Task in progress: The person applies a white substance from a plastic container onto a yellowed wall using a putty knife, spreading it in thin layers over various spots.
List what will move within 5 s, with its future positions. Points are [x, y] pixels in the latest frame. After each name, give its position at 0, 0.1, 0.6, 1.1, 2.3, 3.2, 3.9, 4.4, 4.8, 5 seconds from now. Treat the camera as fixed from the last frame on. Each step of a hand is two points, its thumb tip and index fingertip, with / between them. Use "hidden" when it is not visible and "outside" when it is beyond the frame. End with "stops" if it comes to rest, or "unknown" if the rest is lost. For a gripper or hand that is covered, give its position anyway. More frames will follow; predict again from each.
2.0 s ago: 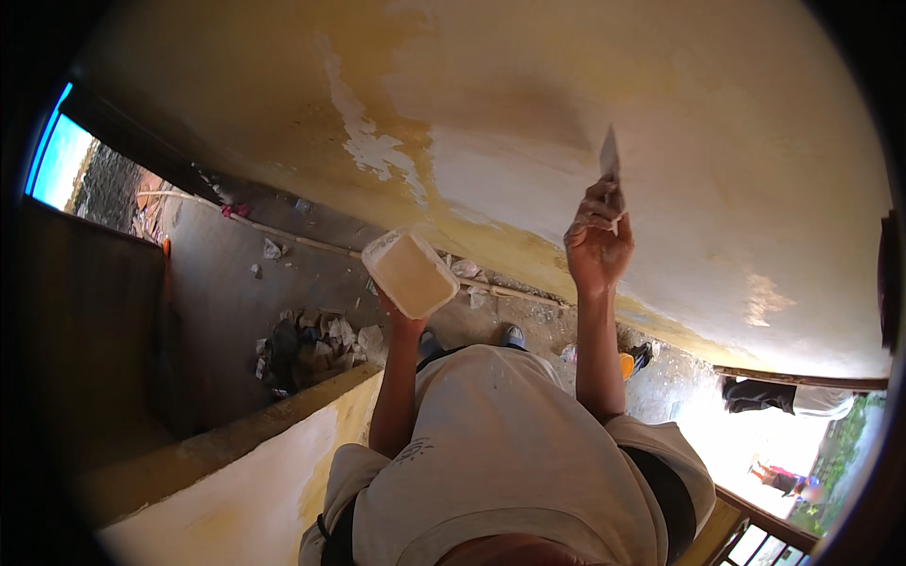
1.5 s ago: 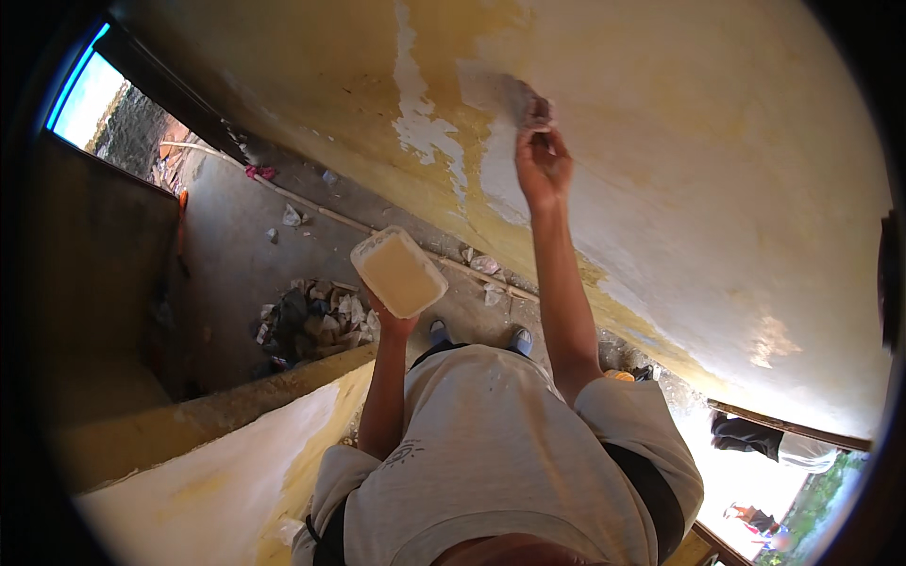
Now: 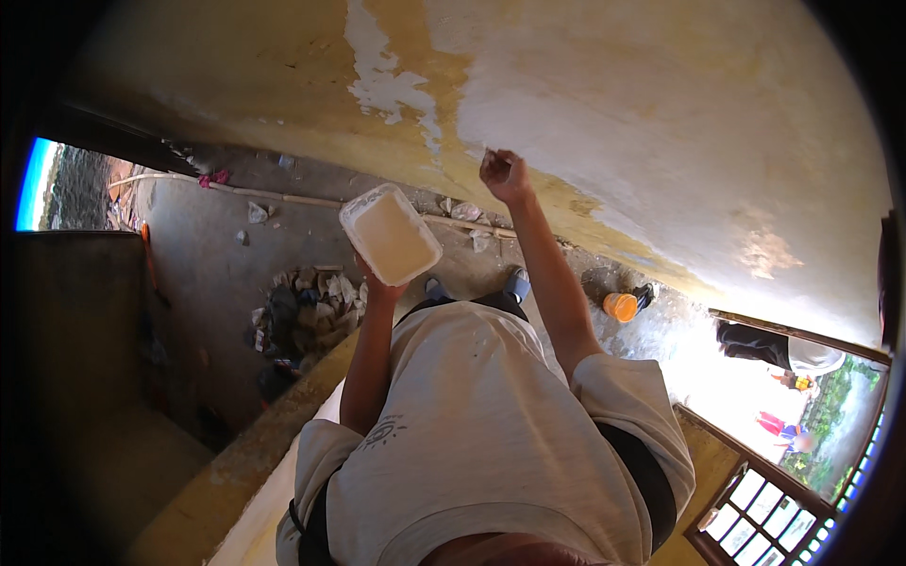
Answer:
white plastic container: [391, 235] [382, 237] [403, 232] [426, 227] [366, 222] [376, 226] [384, 223] [393, 219] [411, 233] [406, 233]
red putty knife: [488, 156] [502, 110] [465, 203] [448, 219] [494, 19] [452, 87] [450, 92] [451, 167] [427, 223] [447, 216]
right hand: [505, 149]/[498, 150] [536, 124]/[529, 120] [489, 213]/[497, 220] [460, 214]/[467, 212] [537, 42]/[529, 24] [481, 85]/[460, 74] [492, 91]/[471, 80] [505, 161]/[489, 174] [438, 218]/[450, 217] [474, 208]/[471, 215]

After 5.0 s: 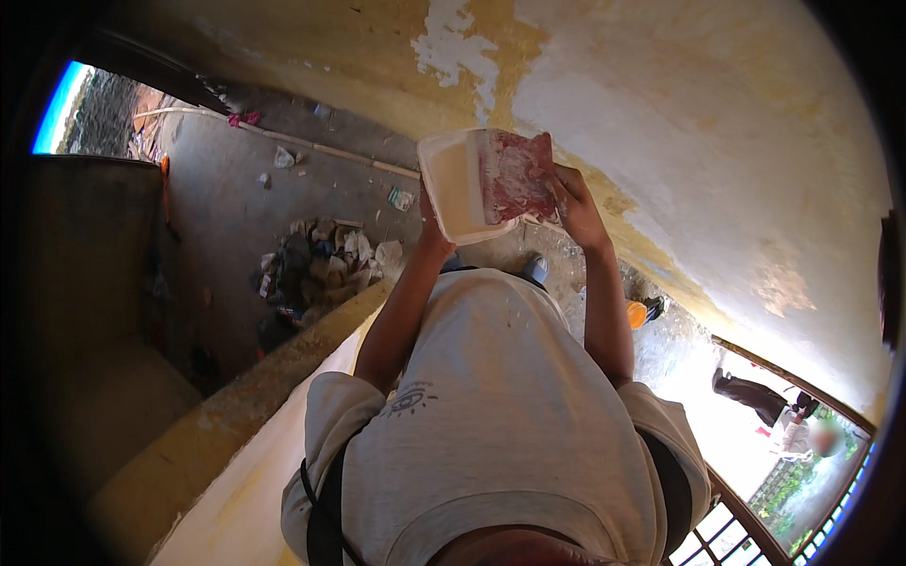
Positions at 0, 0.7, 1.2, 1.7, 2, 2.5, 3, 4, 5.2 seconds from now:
white plastic container: [460, 188] [437, 177] [417, 187] [429, 187] [431, 187] [435, 187] [456, 176] [446, 176] [486, 181]
red putty knife: [512, 177] [526, 82] [676, 51] [644, 56] [539, 82] [647, 92] [635, 83] [634, 131] [513, 175]
left hand: [437, 170]/[477, 154] [399, 174]/[429, 151] [381, 187]/[409, 163] [393, 185]/[424, 163] [392, 184]/[425, 162] [395, 181]/[428, 161] [417, 168]/[449, 153] [408, 176]/[441, 155] [459, 162]/[494, 148]
right hand: [543, 175]/[535, 182] [551, 104]/[539, 98] [671, 86]/[671, 72] [665, 93]/[664, 79] [561, 88]/[552, 78] [647, 123]/[648, 111] [658, 116]/[655, 102] [639, 151]/[633, 141] [528, 178]/[536, 181]

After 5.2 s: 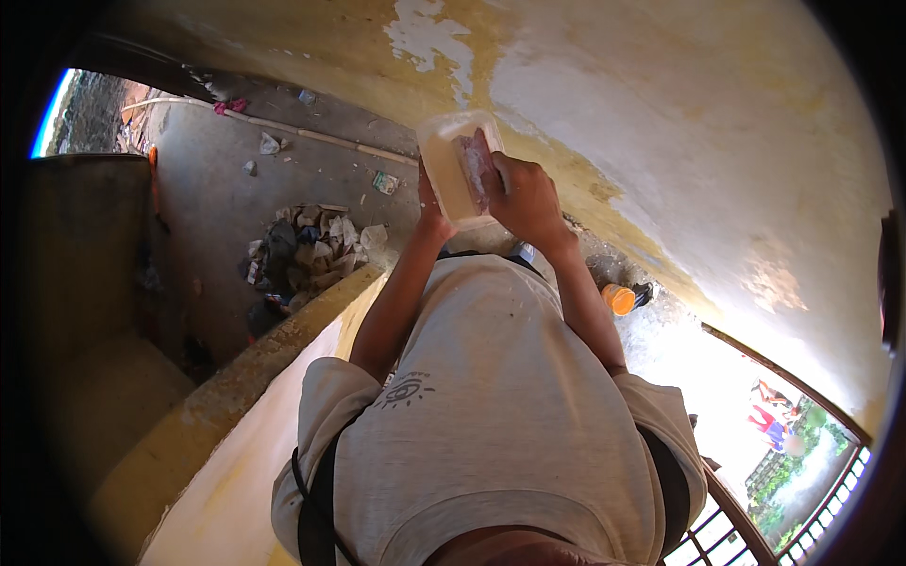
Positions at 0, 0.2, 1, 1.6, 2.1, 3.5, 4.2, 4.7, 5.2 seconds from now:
white plastic container: [456, 171] [442, 173] [401, 157] [403, 149] [404, 130] [408, 144] [408, 145] [417, 132] [390, 123]
red putty knife: [478, 167] [483, 157] [478, 93] [537, 88] [538, 42] [475, 98] [520, 112] [605, 56] [477, 77]
left hand: [427, 153]/[465, 137] [417, 153]/[460, 138] [377, 164]/[400, 137] [364, 156]/[395, 132] [371, 134]/[401, 114] [375, 156]/[399, 132] [369, 151]/[402, 131] [378, 131]/[410, 111] [348, 126]/[384, 107]
right hand: [494, 170]/[503, 173] [503, 166]/[503, 173] [503, 112]/[489, 107] [555, 118]/[545, 110] [573, 70]/[564, 58] [494, 101]/[487, 97] [537, 126]/[529, 120] [639, 99]/[627, 79] [504, 85]/[497, 81]

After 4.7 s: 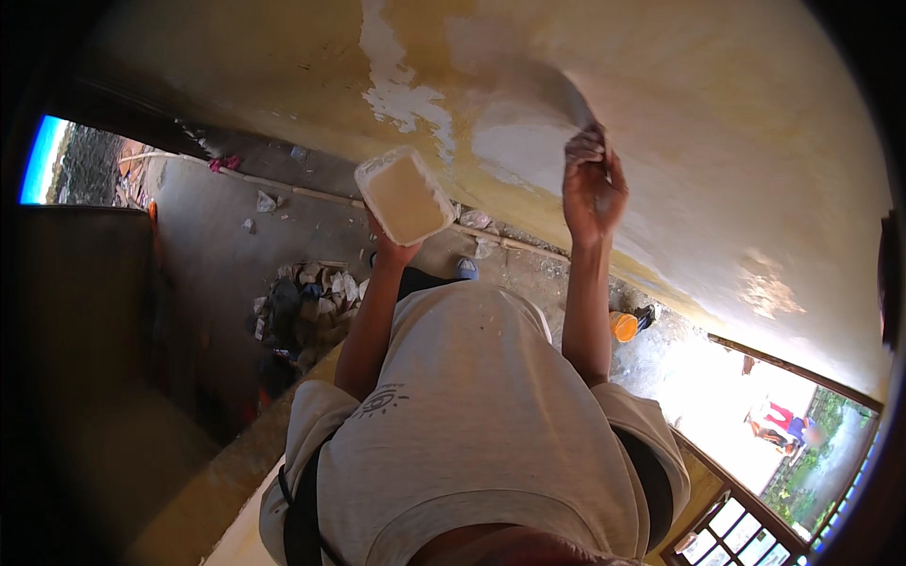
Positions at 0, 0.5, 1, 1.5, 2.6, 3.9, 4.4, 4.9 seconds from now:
white plastic container: [405, 197] [379, 190] [395, 178] [435, 199] [402, 206] [381, 211] [422, 199] [381, 231]
red putty knife: [578, 108] [457, 137] [516, 139] [458, 184] [468, 150] [482, 108] [612, 128] [463, 140]
left hand: [368, 199]/[397, 177] [339, 196]/[371, 173] [359, 178]/[391, 160] [406, 179]/[443, 165] [392, 219]/[401, 189] [388, 225]/[383, 196] [383, 204]/[414, 185] [361, 247]/[376, 218]
right hand: [614, 147]/[601, 129] [484, 143]/[477, 140] [544, 168]/[544, 154] [471, 178]/[475, 173] [490, 160]/[477, 155] [506, 124]/[495, 114] [622, 173]/[611, 147] [483, 152]/[472, 146]

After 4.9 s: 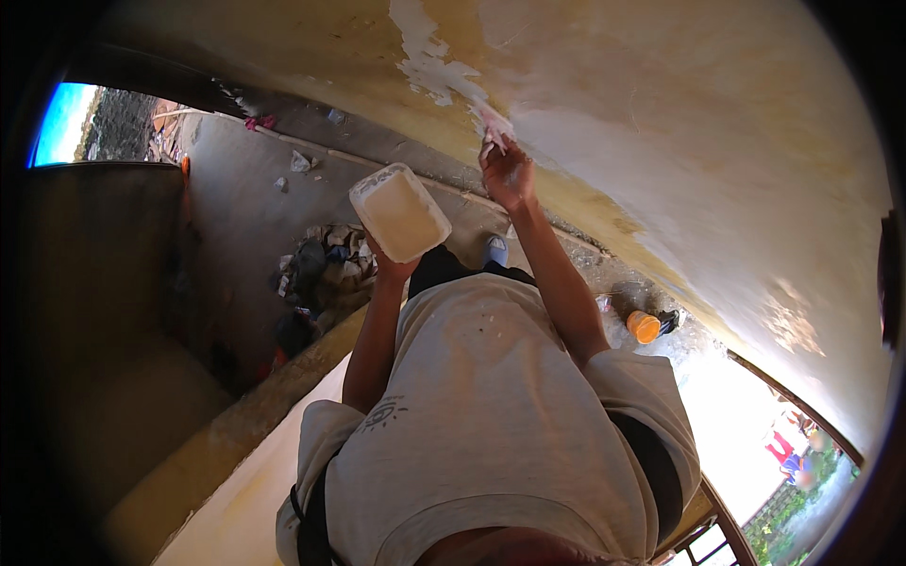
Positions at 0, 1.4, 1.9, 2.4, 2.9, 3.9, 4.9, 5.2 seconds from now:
white plastic container: [401, 212] [409, 207] [420, 206] [419, 205] [452, 202] [456, 188] [426, 195] [426, 193]
red putty knife: [491, 125] [580, 148] [505, 160] [574, 151] [543, 212] [491, 193] [647, 101] [482, 90]
left hand: [379, 227]/[397, 198] [382, 216]/[405, 191] [398, 218]/[417, 190] [387, 217]/[415, 190] [432, 210]/[455, 186] [433, 172]/[473, 152] [396, 208]/[421, 179] [386, 196]/[420, 172]
right hand: [511, 139]/[500, 132] [591, 179]/[586, 165] [518, 171]/[514, 168] [592, 174]/[586, 164] [561, 225]/[557, 220] [513, 211]/[504, 202] [645, 160]/[637, 128] [505, 102]/[480, 88]

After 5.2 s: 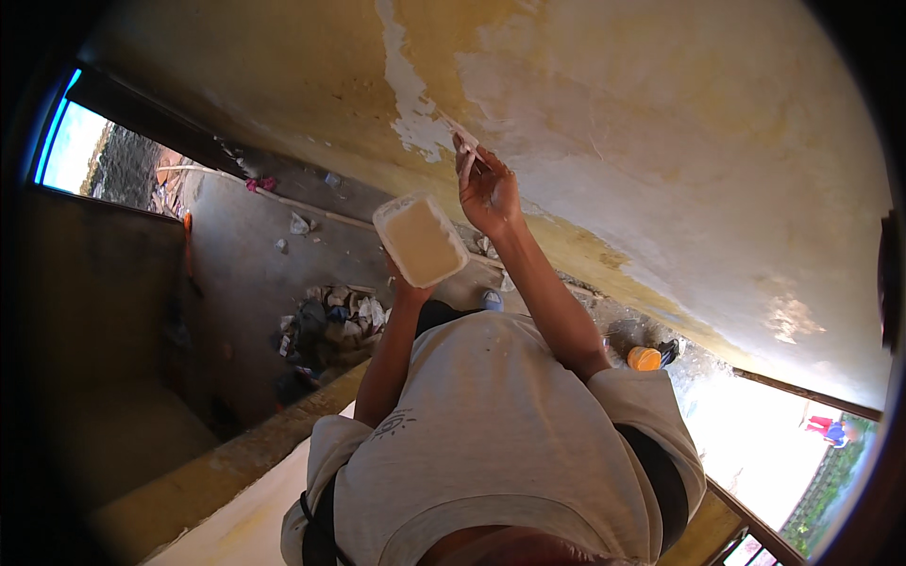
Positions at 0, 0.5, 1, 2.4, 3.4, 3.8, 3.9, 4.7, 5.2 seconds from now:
white plastic container: [420, 241] [441, 232] [408, 254] [405, 254] [416, 253] [423, 245] [430, 242] [424, 246] [437, 233]
red putty knife: [464, 140] [650, 151] [466, 158] [502, 163] [487, 192] [575, 196] [606, 211] [492, 165] [610, 234]
left hand: [385, 243]/[415, 221] [406, 232]/[437, 213] [429, 270]/[430, 243] [402, 268]/[403, 241] [432, 267]/[416, 241] [388, 251]/[417, 230] [394, 245]/[425, 229] [408, 259]/[420, 233] [402, 234]/[434, 219]
right hand: [484, 149]/[462, 139] [663, 206]/[656, 170] [484, 168]/[469, 159] [522, 180]/[508, 167] [498, 196]/[491, 195] [596, 223]/[587, 209] [616, 240]/[609, 224] [513, 177]/[503, 169] [619, 249]/[608, 236]

